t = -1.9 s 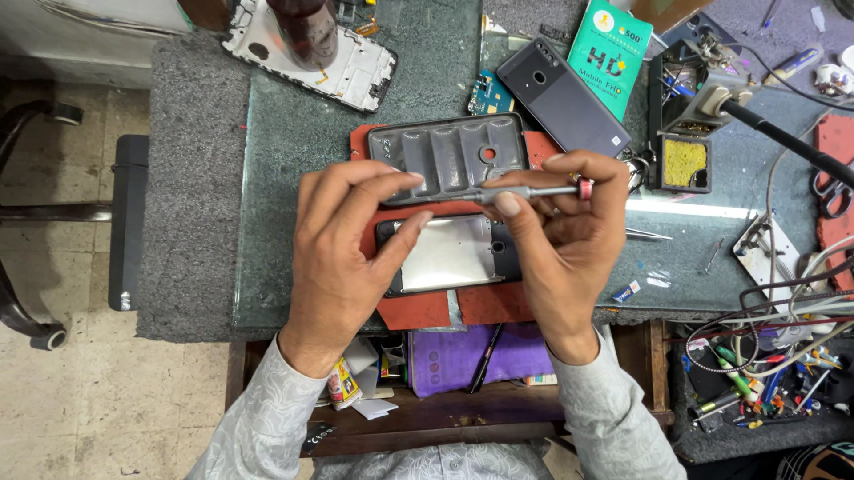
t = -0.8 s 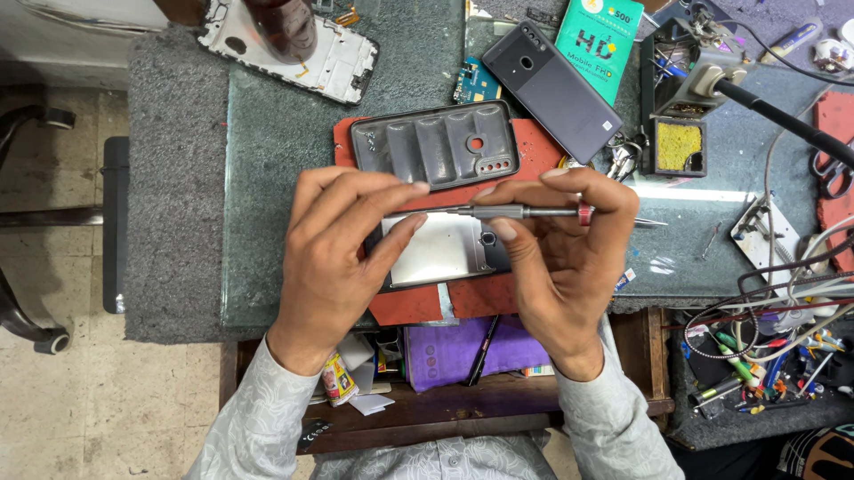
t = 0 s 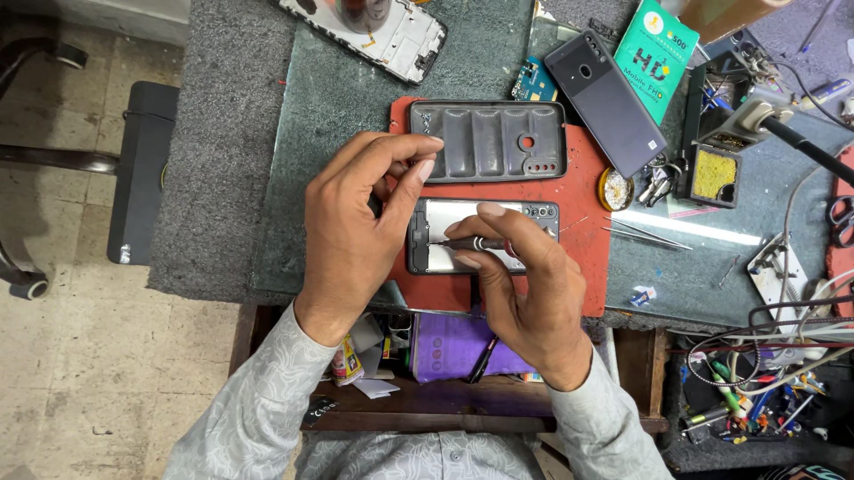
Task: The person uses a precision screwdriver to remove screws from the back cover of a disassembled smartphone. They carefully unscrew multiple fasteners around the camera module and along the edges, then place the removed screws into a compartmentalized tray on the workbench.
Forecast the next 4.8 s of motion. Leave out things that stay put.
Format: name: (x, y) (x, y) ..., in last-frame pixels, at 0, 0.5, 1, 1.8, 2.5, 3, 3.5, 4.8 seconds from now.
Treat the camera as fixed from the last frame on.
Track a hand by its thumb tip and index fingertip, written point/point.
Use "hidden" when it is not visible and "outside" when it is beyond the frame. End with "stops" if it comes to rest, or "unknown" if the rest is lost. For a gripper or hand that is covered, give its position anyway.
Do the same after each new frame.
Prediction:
gray precision screwdriver with red cap: (478, 243) (466, 239) (456, 240) (445, 242) (541, 124) (503, 125) (533, 170) (480, 269)
left hand: (427, 163)/(434, 142) (427, 163)/(434, 142) (427, 165)/(433, 146) (428, 168)/(437, 149) (415, 155)/(420, 128) (417, 160)/(417, 128) (458, 186)/(449, 168) (433, 174)/(440, 139)
right hand: (468, 248)/(495, 212) (476, 244)/(469, 198) (449, 252)/(446, 202) (444, 252)/(437, 211) (519, 134)/(568, 109) (496, 133)/(541, 108) (537, 173)/(591, 154) (488, 274)/(512, 237)

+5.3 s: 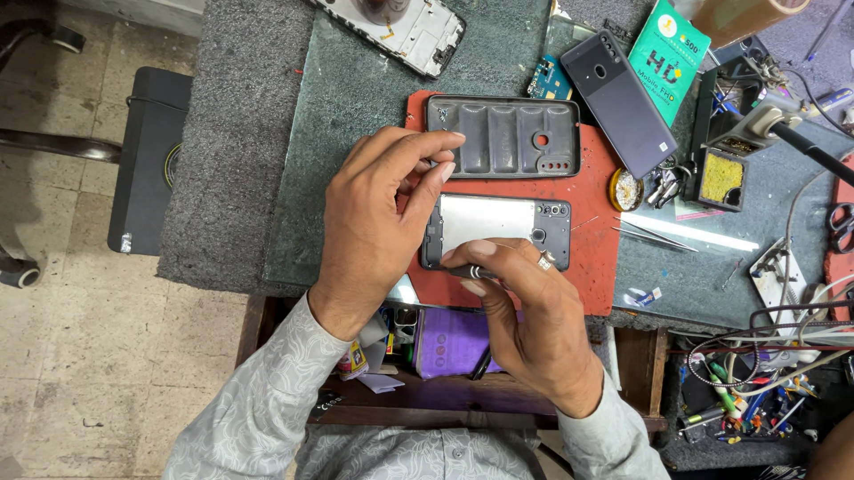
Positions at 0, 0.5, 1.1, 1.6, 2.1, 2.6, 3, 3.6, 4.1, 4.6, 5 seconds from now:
gray precision screwdriver with red cap: (466, 271) (453, 274) (462, 266) (496, 229) (529, 193) (514, 133) (544, 168) (547, 177) (568, 164) (494, 182) (481, 178)
left hand: (447, 167)/(457, 137) (446, 166)/(456, 136) (446, 166)/(457, 138) (445, 166)/(455, 143) (428, 156)/(437, 122) (435, 159)/(437, 123) (469, 179)/(462, 156) (468, 181)/(465, 170) (481, 188)/(457, 129) (399, 133)/(429, 116) (392, 131)/(428, 114)
right hand: (473, 273)/(481, 247) (462, 276)/(455, 244) (441, 289)/(433, 253) (445, 300)/(427, 262) (497, 200)/(532, 158) (509, 142)/(551, 120) (545, 174)/(603, 153) (540, 177)/(604, 145) (551, 169)/(633, 108) (483, 190)/(514, 128) (468, 189)/(494, 129)

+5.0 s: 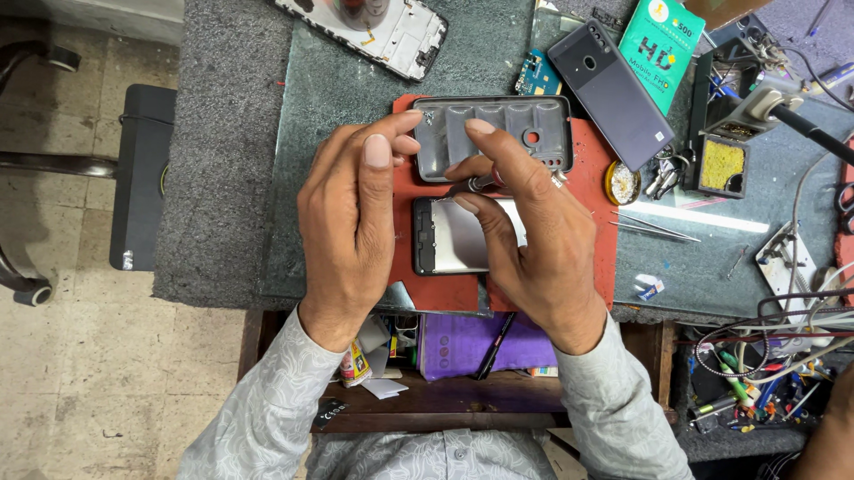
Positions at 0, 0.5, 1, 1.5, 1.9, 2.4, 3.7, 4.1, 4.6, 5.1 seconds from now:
gray precision screwdriver with red cap: (472, 184) (463, 177) (460, 181) (460, 182) (455, 187) (454, 186) (458, 183) (451, 184) (488, 145) (520, 111)
left hand: (376, 142)/(414, 120) (384, 140)/(413, 122) (420, 154)/(427, 166) (426, 159)/(428, 180) (426, 161)/(424, 185) (424, 160)/(426, 182) (425, 158)/(425, 184) (426, 159)/(426, 184) (427, 158)/(427, 185) (405, 147)/(405, 141)
right hand: (461, 194)/(482, 134) (453, 194)/(465, 124) (450, 193)/(471, 123) (444, 196)/(469, 125) (451, 196)/(456, 137) (461, 189)/(458, 139) (469, 185)/(458, 134) (453, 192)/(455, 152) (463, 189)/(457, 148) (509, 116)/(558, 89)

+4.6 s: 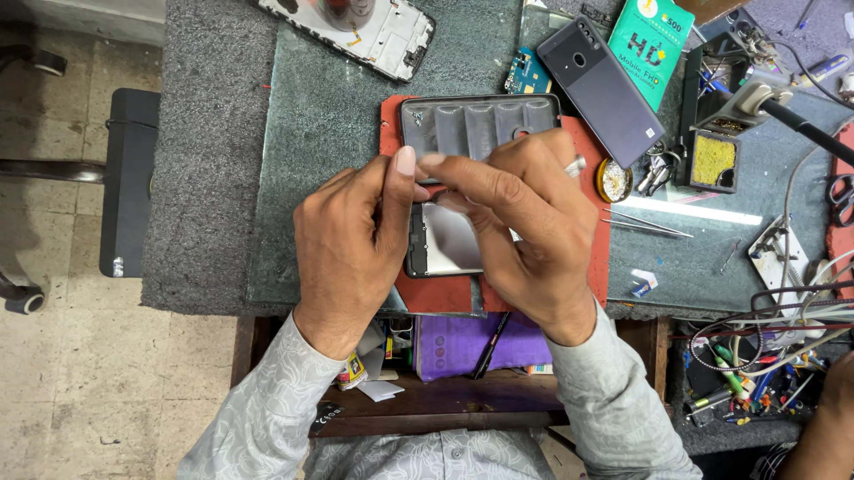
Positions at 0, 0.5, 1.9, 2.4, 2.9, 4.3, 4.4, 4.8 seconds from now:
gray precision screwdriver with red cap: (473, 144) (505, 110) (523, 171) (551, 192) (469, 276) hidden hidden hidden
left hand: (412, 159)/(414, 185) (389, 148)/(391, 142) (441, 183)/(435, 169) (442, 187)/(433, 148) (432, 177)/(425, 154) (431, 179)/(424, 169) stops
right hand: (449, 189)/(440, 148) (494, 115)/(542, 87) (516, 176)/(575, 154) (525, 197)/(589, 166) (467, 281)/(484, 248) (441, 292)/(440, 266) (443, 302)/(440, 264) (462, 287)/(438, 267)

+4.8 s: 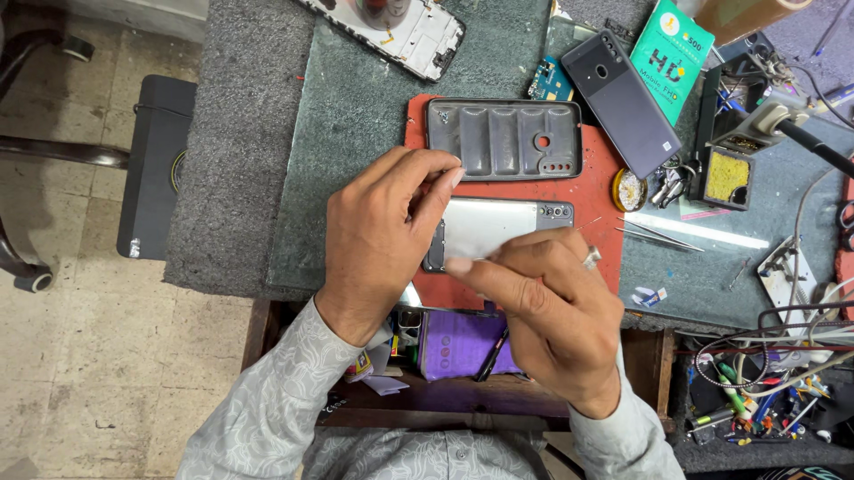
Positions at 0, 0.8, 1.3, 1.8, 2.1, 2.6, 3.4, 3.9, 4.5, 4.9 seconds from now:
gray precision screwdriver with red cap: hidden (502, 118) (541, 157) (543, 166) (547, 170) (556, 175) (553, 215) (498, 234) (488, 219) (482, 219)
left hand: (456, 173)/(450, 165) (430, 159)/(424, 140) (456, 177)/(448, 144) (461, 178)/(462, 162) (464, 181)/(464, 168) (467, 184)/(467, 171) (460, 177)/(465, 154) (456, 174)/(453, 164) (424, 147)/(424, 161) (422, 148)/(423, 158)
right hand: (483, 281)/(464, 259) (501, 123)/(534, 110) (548, 160)/(591, 147) (553, 168)/(593, 147) (555, 172)/(598, 150) (561, 177)/(610, 164) (535, 218)/(599, 173) (493, 240)/(526, 200) (489, 224)/(514, 178) (479, 223)/(500, 176)

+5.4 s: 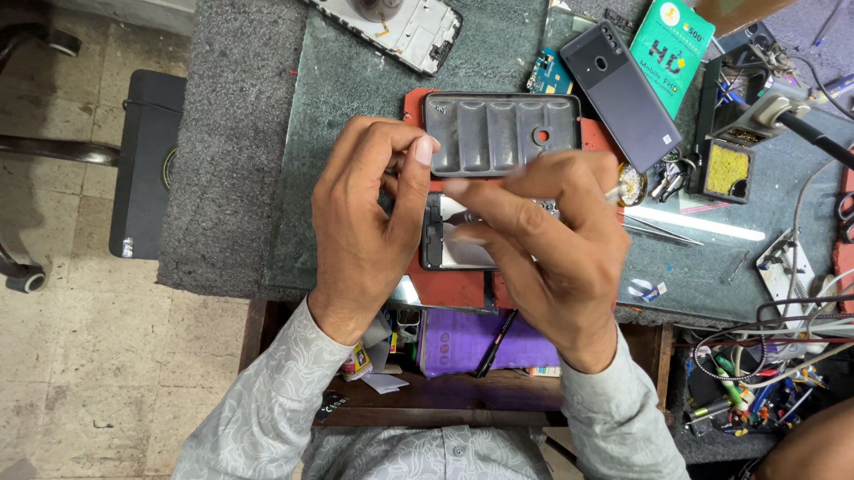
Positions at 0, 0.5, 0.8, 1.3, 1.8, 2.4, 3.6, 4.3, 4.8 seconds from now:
gray precision screwdriver with red cap: (470, 217) (464, 215) (466, 216) (550, 185) (575, 191) (652, 209) (636, 260) (621, 260) (635, 256)
left hand: (429, 142)/(427, 145) (435, 149)/(436, 141) (440, 156)/(438, 146) (462, 178)/(456, 170) (484, 204)/(481, 193) (495, 215)/(496, 171) (485, 199)/(488, 187) (533, 288)/(532, 249) (533, 280)/(532, 248)
right hand: (468, 225)/(467, 185) (466, 216)/(465, 175) (465, 221)/(462, 176) (530, 196)/(581, 147) (578, 196)/(639, 172) (641, 208)/(714, 180) (628, 265)/(687, 238) (629, 267)/(654, 245) (639, 267)/(658, 230)

